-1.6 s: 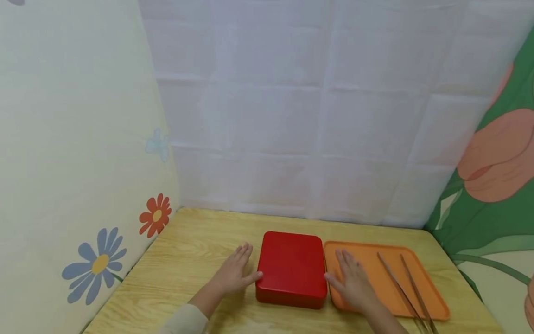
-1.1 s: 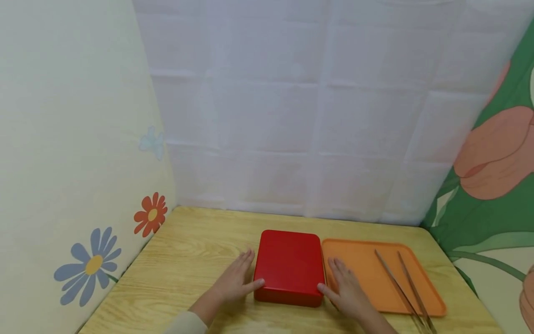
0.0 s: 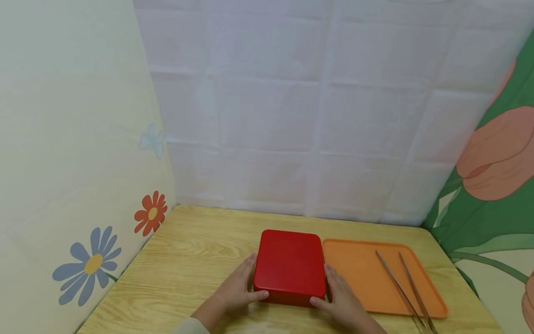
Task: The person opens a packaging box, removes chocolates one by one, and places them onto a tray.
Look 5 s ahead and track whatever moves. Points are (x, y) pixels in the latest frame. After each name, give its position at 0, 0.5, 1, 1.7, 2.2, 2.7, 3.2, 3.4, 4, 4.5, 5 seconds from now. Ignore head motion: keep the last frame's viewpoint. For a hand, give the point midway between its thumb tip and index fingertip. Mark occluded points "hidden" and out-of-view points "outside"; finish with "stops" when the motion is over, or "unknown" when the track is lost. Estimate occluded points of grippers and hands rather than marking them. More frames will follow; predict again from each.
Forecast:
red square lid: (290, 262) (290, 260) (290, 252) (271, 243) (250, 243) (227, 246) (211, 254) (206, 256) (201, 259) (202, 267) (205, 269)
left hand: (254, 271) (254, 269) (254, 263) (234, 256) (212, 257) (189, 263) (171, 272) (166, 275) (159, 277) (161, 282) (163, 282)
right hand: (307, 281) (307, 278) (309, 271) (290, 259) (267, 260) (243, 262) (226, 269) (221, 272) (212, 277) (213, 284) (214, 286)

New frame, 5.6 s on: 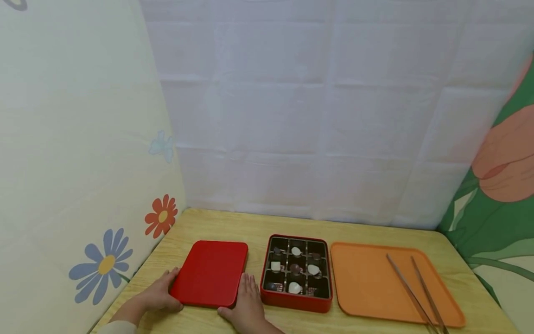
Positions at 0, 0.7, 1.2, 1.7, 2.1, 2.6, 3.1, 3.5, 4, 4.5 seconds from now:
left hand: (173, 286) (175, 287) (175, 283) (193, 272) (212, 270) (243, 273) (258, 278) (261, 277) stops
right hand: (220, 291) (220, 291) (218, 290) (213, 286) (225, 279) (256, 267) (291, 263) (327, 258) (369, 265) (398, 280)

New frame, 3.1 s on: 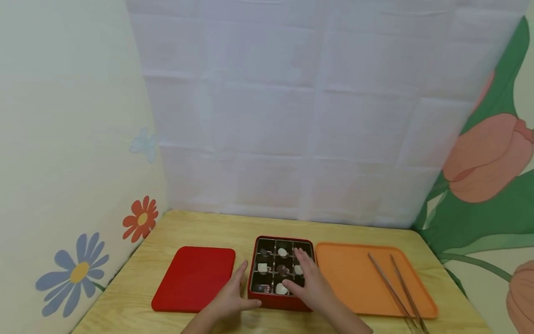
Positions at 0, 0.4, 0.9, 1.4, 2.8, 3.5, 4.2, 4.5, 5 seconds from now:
metal tongs: (400, 293) (400, 293) (400, 293) (397, 289) (391, 281) (351, 258) (312, 254) (303, 252) (297, 249)
right hand: (279, 264) (314, 258) (353, 263) (379, 277) (380, 280) (338, 257) (302, 255) (294, 255) (287, 254)

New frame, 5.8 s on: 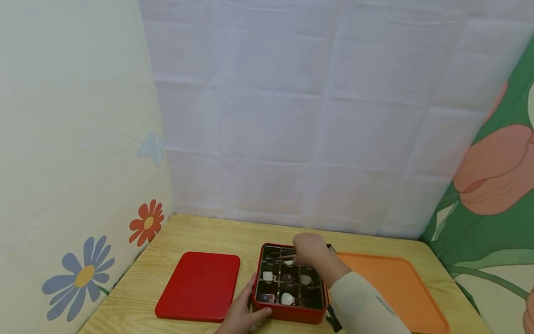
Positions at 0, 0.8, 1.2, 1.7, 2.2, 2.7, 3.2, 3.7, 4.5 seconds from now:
metal tongs: (296, 252) (301, 253) (309, 254) (322, 258) (347, 269) (363, 275) (366, 283) (367, 283) (371, 283)
dark square chocolate: (270, 258) (271, 253) (272, 249) (281, 245) (307, 246) (326, 249) (330, 260) stops
right hand: (288, 261) (293, 263) (296, 260) (309, 262) (334, 272) (351, 276) (355, 286) (355, 284) (359, 285)

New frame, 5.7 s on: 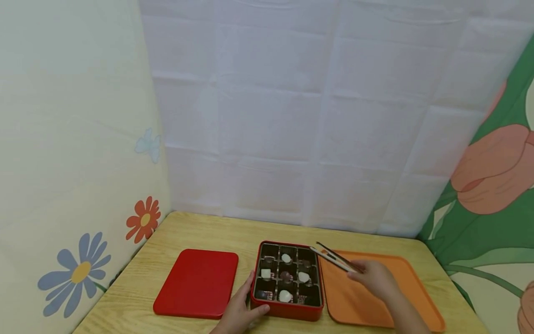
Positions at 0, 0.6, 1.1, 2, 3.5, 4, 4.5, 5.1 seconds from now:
metal tongs: (350, 266) (335, 264) (323, 260) (315, 255) (305, 253) (315, 256) (323, 256) (342, 258)
white chocolate: (286, 258) (286, 258) (286, 258) (286, 258) (286, 259) (288, 255) (290, 251) (305, 245)
right hand: (337, 269) (322, 266) (312, 264) (307, 263) (299, 258) (306, 261) (312, 267) (327, 265)

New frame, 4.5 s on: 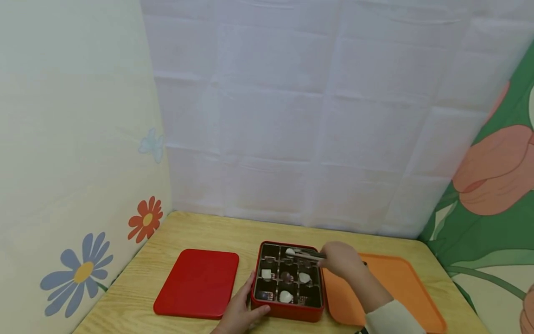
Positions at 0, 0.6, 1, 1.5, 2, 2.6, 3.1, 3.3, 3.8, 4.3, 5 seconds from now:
metal tongs: (322, 257) (341, 259) (359, 263) (372, 272) (378, 276) (379, 277) (378, 278) (379, 278) (376, 273) (370, 267) (351, 259)
white chocolate: (290, 251) (305, 246) (321, 247) (337, 252) (345, 256) stops
right hand: (311, 267) (326, 266) (342, 271) (359, 276) (364, 282) (363, 284) (364, 284) (365, 282) (360, 275) (351, 268) (340, 264)

